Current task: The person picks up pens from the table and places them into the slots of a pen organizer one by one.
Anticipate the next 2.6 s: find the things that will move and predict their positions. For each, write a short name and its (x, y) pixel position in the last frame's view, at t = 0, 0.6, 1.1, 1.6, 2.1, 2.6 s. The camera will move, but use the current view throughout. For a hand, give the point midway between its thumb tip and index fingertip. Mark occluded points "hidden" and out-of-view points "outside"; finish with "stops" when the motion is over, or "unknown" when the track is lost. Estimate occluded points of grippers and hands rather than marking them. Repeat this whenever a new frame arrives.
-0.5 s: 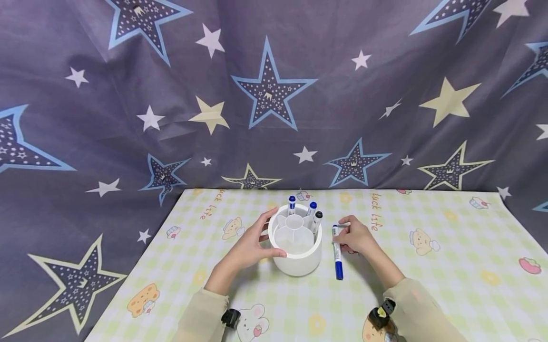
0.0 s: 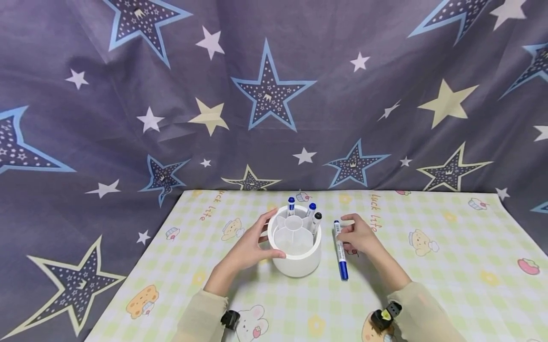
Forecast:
white marker with blue cap: (340, 251) (340, 245) (342, 237) (339, 229) (333, 222) (317, 208)
right hand: (332, 227) (334, 222) (338, 213) (336, 205) (333, 196) (321, 185)

